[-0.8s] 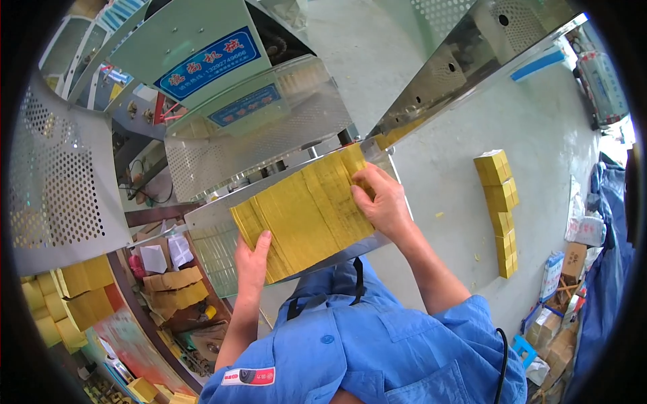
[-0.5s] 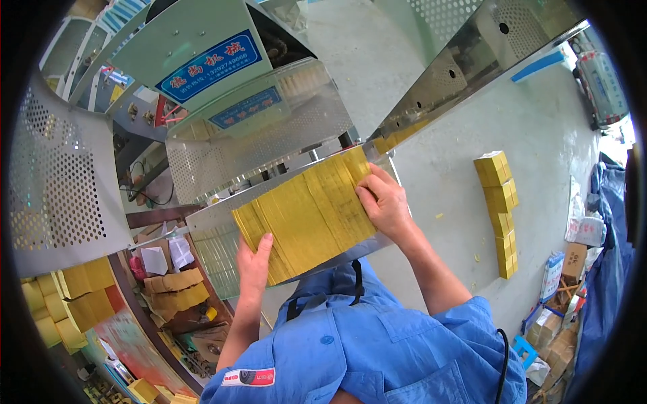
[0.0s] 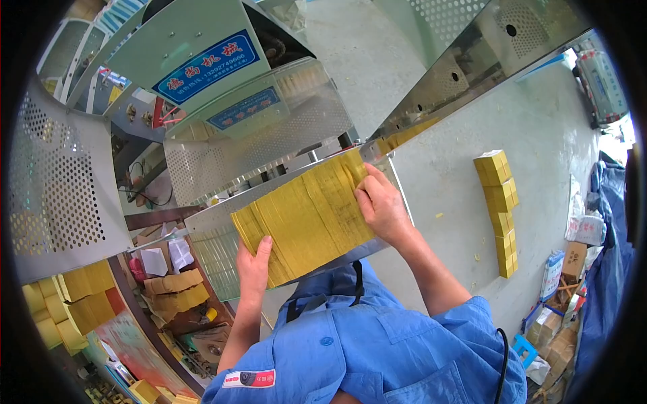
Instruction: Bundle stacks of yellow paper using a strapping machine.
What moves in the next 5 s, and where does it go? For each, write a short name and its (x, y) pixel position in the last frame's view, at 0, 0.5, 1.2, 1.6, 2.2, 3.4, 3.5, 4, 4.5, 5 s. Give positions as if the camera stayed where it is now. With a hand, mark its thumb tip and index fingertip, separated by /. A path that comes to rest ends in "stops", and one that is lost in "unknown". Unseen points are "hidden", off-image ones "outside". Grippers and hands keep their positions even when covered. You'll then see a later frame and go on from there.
stack of yellow paper: (306, 217) (306, 218) (305, 219) (308, 220) (312, 212) (319, 210) (320, 210) (314, 234) (316, 226) (307, 226)
left hand: (266, 238)/(258, 226) (266, 238)/(257, 226) (266, 238)/(258, 226) (237, 238)/(249, 229) (257, 245)/(263, 234) (277, 257)/(260, 232) (289, 266)/(273, 236) (268, 255)/(269, 241) (240, 230)/(262, 225) (241, 239)/(259, 221)
right hand: (360, 191)/(363, 190) (360, 192)/(364, 190) (362, 192)/(361, 162) (375, 178)/(367, 170) (373, 188)/(364, 181) (380, 181)/(371, 168) (380, 180)/(371, 169) (375, 194)/(365, 196) (377, 194)/(367, 197) (372, 209)/(361, 190)

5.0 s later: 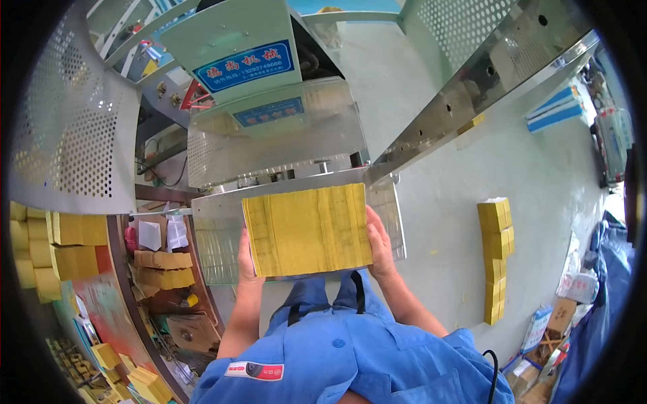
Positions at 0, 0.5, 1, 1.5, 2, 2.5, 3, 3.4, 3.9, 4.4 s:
stack of yellow paper: (307, 230) (306, 182) (305, 180) (306, 165) (308, 165) (306, 167) (313, 164) (310, 165) (300, 232) (305, 235)
left hand: (243, 229)/(263, 216) (253, 188)/(265, 174) (254, 184)/(262, 166) (254, 174)/(258, 159) (258, 175)/(263, 160) (258, 180)/(270, 171) (274, 177)/(280, 167) (275, 181)/(276, 169) (247, 249)/(258, 241) (254, 253)/(254, 251)
right hand: (370, 225)/(363, 207) (362, 177)/(357, 157) (362, 170)/(357, 152) (360, 158)/(356, 141) (360, 160)/(354, 144) (358, 155)/(351, 142) (363, 156)/(350, 155) (363, 156)/(349, 152) (354, 218)/(343, 203) (359, 220)/(357, 214)

